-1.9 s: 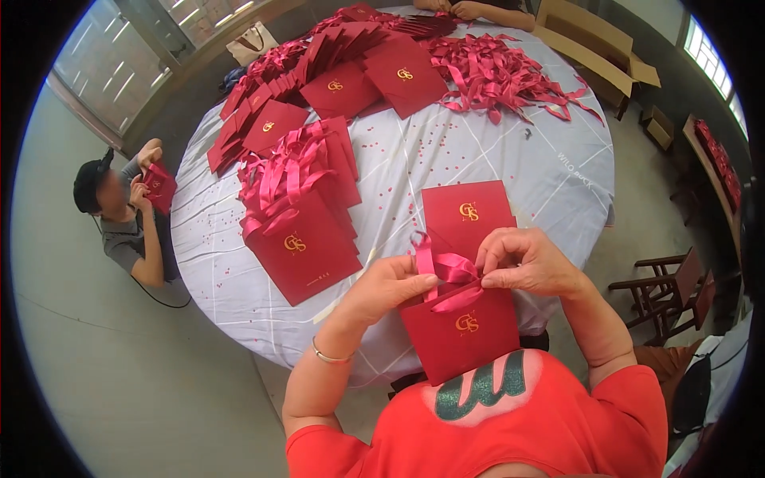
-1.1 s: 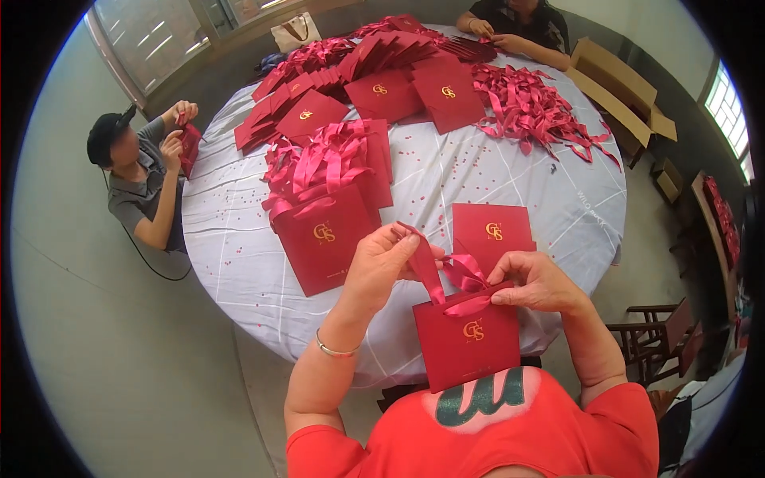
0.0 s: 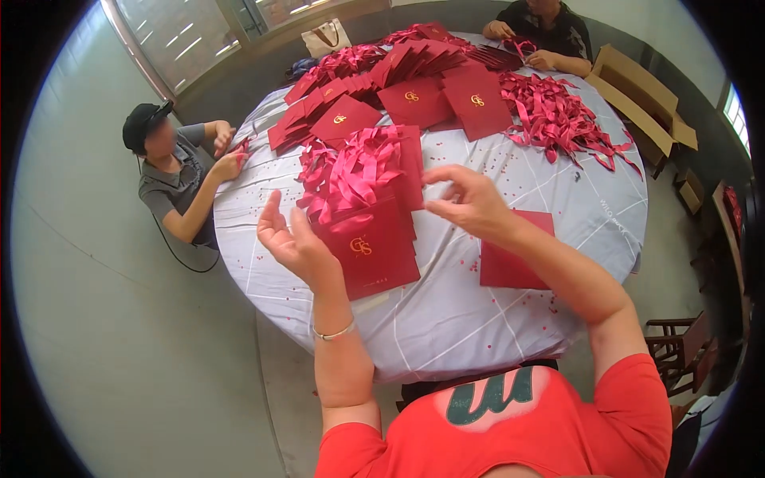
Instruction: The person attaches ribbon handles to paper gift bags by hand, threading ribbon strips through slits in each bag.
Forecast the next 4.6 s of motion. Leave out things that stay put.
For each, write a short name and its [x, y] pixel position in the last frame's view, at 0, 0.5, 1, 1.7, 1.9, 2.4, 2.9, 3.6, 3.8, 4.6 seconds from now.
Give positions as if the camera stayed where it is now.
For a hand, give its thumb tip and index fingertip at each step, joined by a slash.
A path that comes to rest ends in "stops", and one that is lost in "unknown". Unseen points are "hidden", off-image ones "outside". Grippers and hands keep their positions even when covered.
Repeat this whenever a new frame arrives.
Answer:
red gift bag with gold logo: [514, 255] [522, 245] [521, 263] [515, 274] [515, 274] [515, 274] [515, 274] [515, 274] [517, 274] [505, 297]
pink satin ribbon strip: hidden hidden hidden hidden [519, 173] [488, 223] [506, 222] [567, 244] [591, 229] [592, 257]
left hand: [295, 209]/[275, 202] [450, 238]/[453, 218] [506, 261]/[505, 220] [508, 275]/[507, 238] [501, 245]/[501, 229] [471, 204]/[483, 207] [461, 197]/[474, 198] [513, 248]/[508, 231] [511, 268]/[509, 233] [497, 261]/[498, 263]
right hand: [431, 206]/[431, 184] [517, 291]/[523, 240] [510, 305]/[515, 259] [536, 145]/[539, 144] [514, 190]/[522, 188] [513, 253]/[512, 249] [544, 249]/[543, 252] [603, 192]/[594, 195] [578, 257]/[580, 252] [545, 306]/[543, 299]

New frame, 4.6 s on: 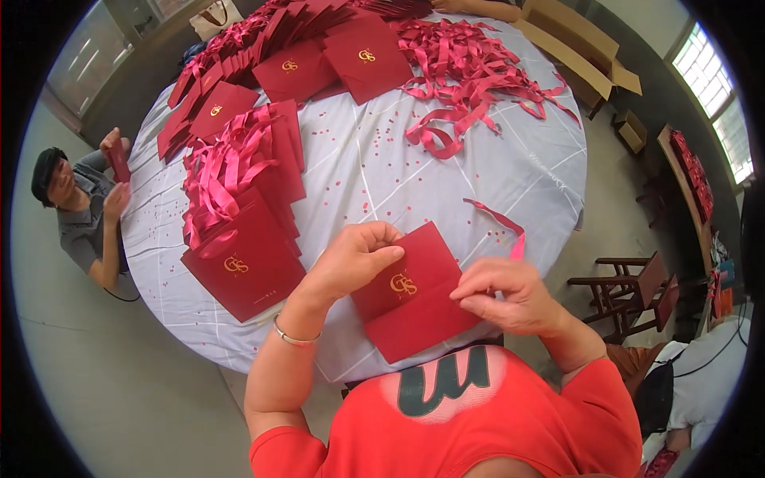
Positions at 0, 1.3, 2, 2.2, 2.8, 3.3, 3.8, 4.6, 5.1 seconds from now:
red gift bag with gold logo: [414, 293] [417, 316] [418, 319] stops
pink satin ribbon strip: [518, 239] [512, 238] [509, 234] [509, 234] [509, 238] [509, 243] [469, 207] [486, 289] [462, 280]
left hand: [398, 250]/[400, 251] [416, 273]/[427, 279] [416, 280]/[435, 278] [415, 282]/[430, 284] [418, 277]/[432, 275] [418, 277]/[428, 276] [417, 276]/[416, 269] [419, 289]/[407, 279] [417, 284]/[406, 276]
right hand: [461, 304]/[457, 297] [449, 287]/[444, 280] [452, 275]/[451, 265] [451, 279]/[450, 269] [448, 282]/[443, 274] [445, 284]/[440, 276] [426, 262]/[429, 246] [416, 275]/[427, 277] [431, 225]/[433, 216]

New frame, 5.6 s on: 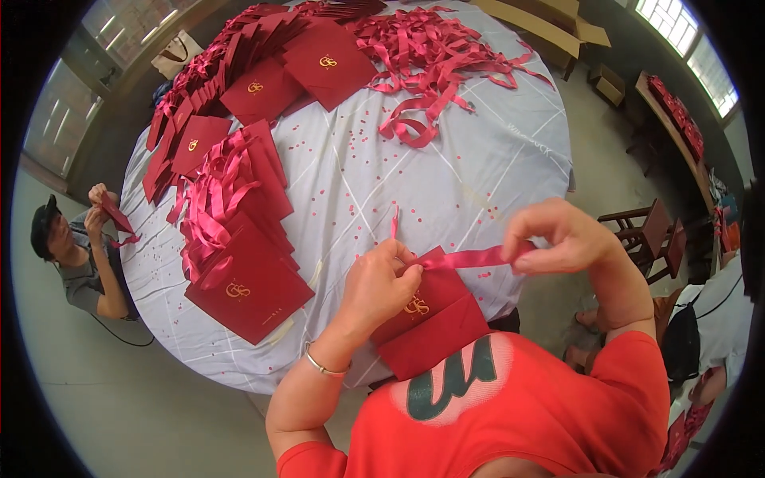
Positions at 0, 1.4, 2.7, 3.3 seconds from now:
red gift bag with gold logo: [426, 313] [444, 308] [439, 313] [442, 319]
pink satin ribbon strip: [464, 259] [423, 245] [417, 251] [419, 256]
left hand: [417, 269]/[405, 266] [395, 284]/[402, 265] [396, 281]/[410, 283] [398, 287]/[411, 290]
right hand: [519, 269]/[507, 259] [440, 257]/[441, 251] [423, 286]/[429, 284] [427, 284]/[429, 277]

